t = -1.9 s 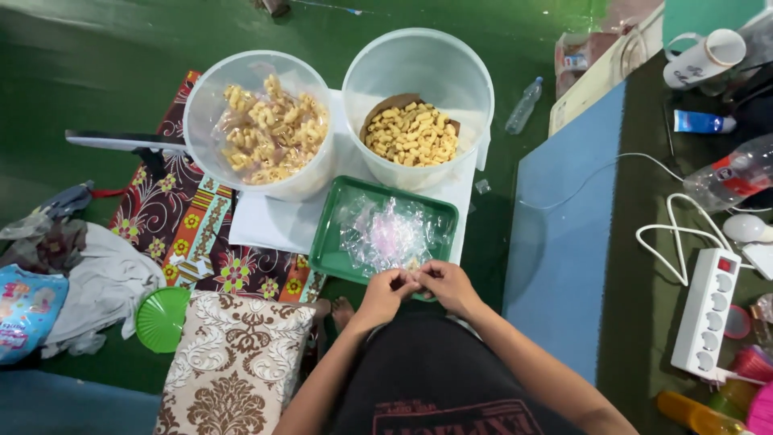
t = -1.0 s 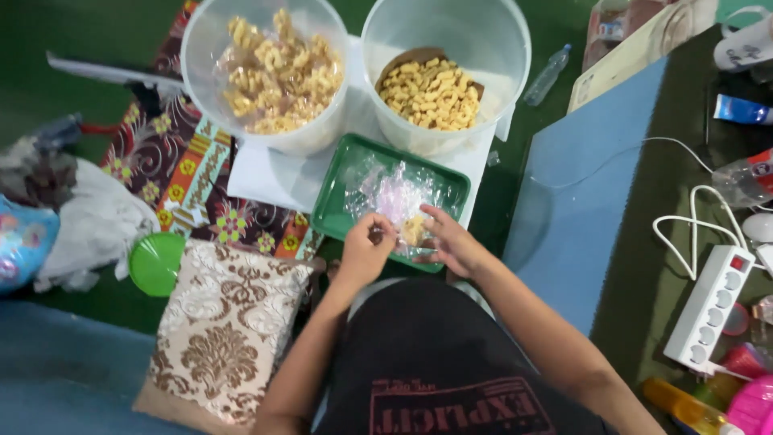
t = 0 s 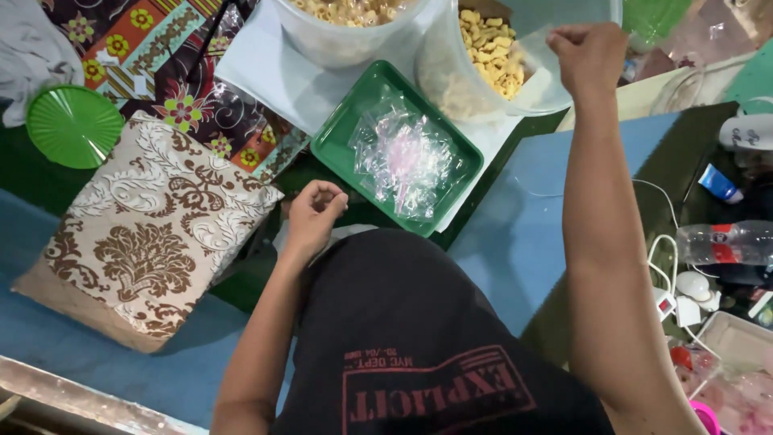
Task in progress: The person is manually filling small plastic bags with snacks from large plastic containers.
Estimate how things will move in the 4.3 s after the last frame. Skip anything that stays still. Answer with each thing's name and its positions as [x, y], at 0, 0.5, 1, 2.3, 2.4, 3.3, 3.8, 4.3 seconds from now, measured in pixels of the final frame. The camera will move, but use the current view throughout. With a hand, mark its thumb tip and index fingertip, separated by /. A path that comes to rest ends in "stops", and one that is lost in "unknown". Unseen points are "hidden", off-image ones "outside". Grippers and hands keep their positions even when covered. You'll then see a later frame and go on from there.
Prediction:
small clear plastic snack bag: [531, 58] [463, 128] [403, 182] hidden hidden hidden hidden hidden
small clear plastic snack bag: hidden hidden hidden [427, 209] [423, 215] [412, 234] [403, 227] [398, 226]
left hand: [342, 199]/[339, 196] [335, 192]/[331, 192] [344, 65]/[340, 59] [401, 208]/[405, 203] [398, 216]/[400, 214] [415, 244]/[413, 242] [405, 231]/[405, 230] [399, 236]/[392, 239]
right hand: [553, 38]/[559, 30] [490, 128]/[498, 130] [407, 210]/[407, 186] [426, 218]/[423, 205] [425, 227]/[421, 209] [422, 239]/[420, 236] [419, 231]/[412, 227] [406, 234]/[404, 233]

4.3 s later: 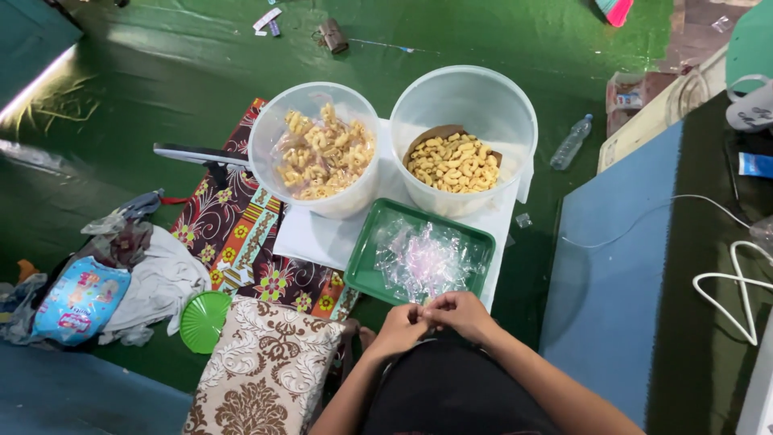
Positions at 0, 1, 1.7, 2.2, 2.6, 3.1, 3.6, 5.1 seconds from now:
small clear plastic snack bag: [423, 312] [421, 302] [419, 305] [420, 313] [420, 312] [423, 311] [419, 314] [514, 130]
left hand: [428, 321]/[426, 326] [431, 315]/[426, 319] [428, 316]/[423, 314] [428, 319]/[426, 326] [428, 318]/[426, 321] [429, 316]/[427, 323] [423, 312]/[419, 318] [393, 298]/[390, 296]
right hand: [429, 315]/[430, 316] [427, 310]/[427, 304] [424, 312]/[422, 306] [422, 316]/[421, 308] [424, 314]/[422, 305] [425, 311]/[425, 303] [427, 309]/[424, 295] [543, 137]/[540, 119]

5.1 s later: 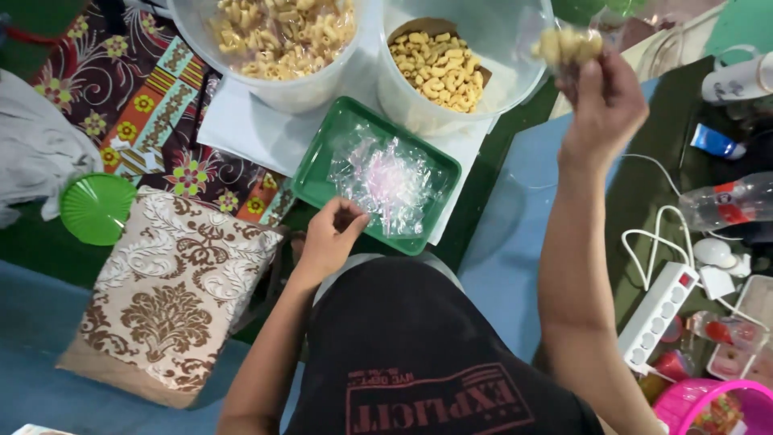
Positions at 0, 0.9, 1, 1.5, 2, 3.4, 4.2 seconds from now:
small clear plastic snack bag: [564, 47] [410, 180] [409, 202] hidden hidden hidden hidden
small clear plastic snack bag: hidden hidden hidden hidden [298, 10] [402, 216] [420, 216]
left hand: [364, 221]/[359, 218] [286, 125]/[279, 116] [299, 75]/[295, 69] [324, 45]/[328, 24] [307, 50]/[294, 4] [404, 231]/[400, 232] [398, 217]/[396, 210]
right hand: [590, 65]/[594, 40] [427, 181]/[431, 174] [427, 198]/[430, 190] [465, 242]/[459, 236] [455, 226]/[449, 219] [406, 225]/[407, 221] [433, 212]/[428, 201]

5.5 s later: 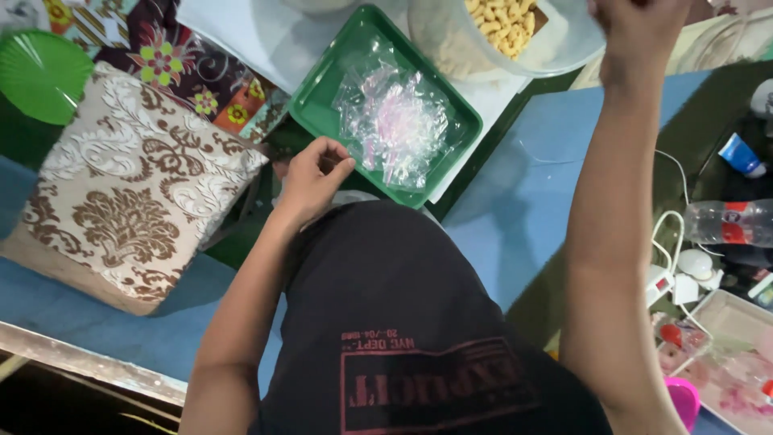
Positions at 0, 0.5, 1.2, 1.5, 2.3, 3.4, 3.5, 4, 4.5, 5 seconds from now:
small clear plastic snack bag: [570, 19] [420, 161] hidden hidden hidden hidden hidden hidden hidden hidden
small clear plastic snack bag: hidden hidden outside outside [392, 180] [410, 189] [412, 190] [424, 189] [591, 101] [594, 25]
left hand: [349, 164]/[345, 161] outside outside outside [392, 192]/[388, 188] [406, 190]/[402, 184] [409, 191]/[401, 186] [413, 193]/[398, 183] [400, 173]/[394, 166] [384, 180]/[379, 178]
right hand: [606, 0]/outside [449, 169]/[451, 153] [465, 235]/[458, 226] [453, 203]/[458, 183] [396, 187]/[404, 174] [418, 198]/[428, 201] [422, 194]/[433, 199] [440, 183]/[432, 177] [614, 111]/[616, 111] [619, 13]/[623, 7]

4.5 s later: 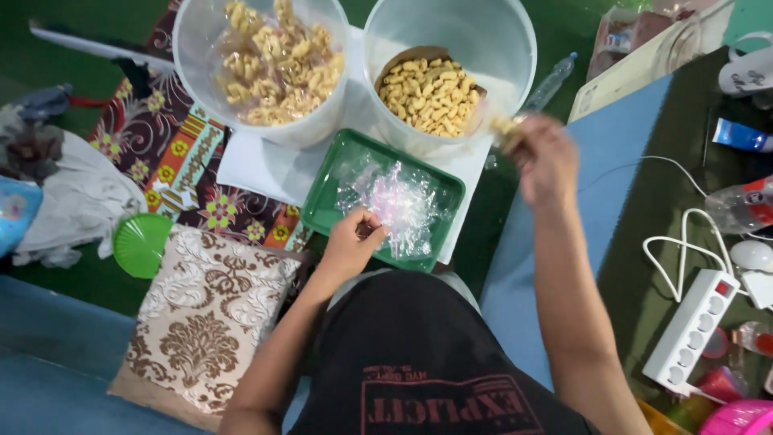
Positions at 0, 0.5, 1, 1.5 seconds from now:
small clear plastic snack bag: [500, 124] [485, 72] [478, 60] [414, 205]
left hand: [384, 233]/[378, 229] [372, 243]/[368, 243] [362, 242]/[357, 244] [354, 227]/[349, 225]
right hand: [524, 123]/[526, 123] [500, 57]/[502, 52] [500, 49]/[498, 44] [431, 204]/[442, 181]

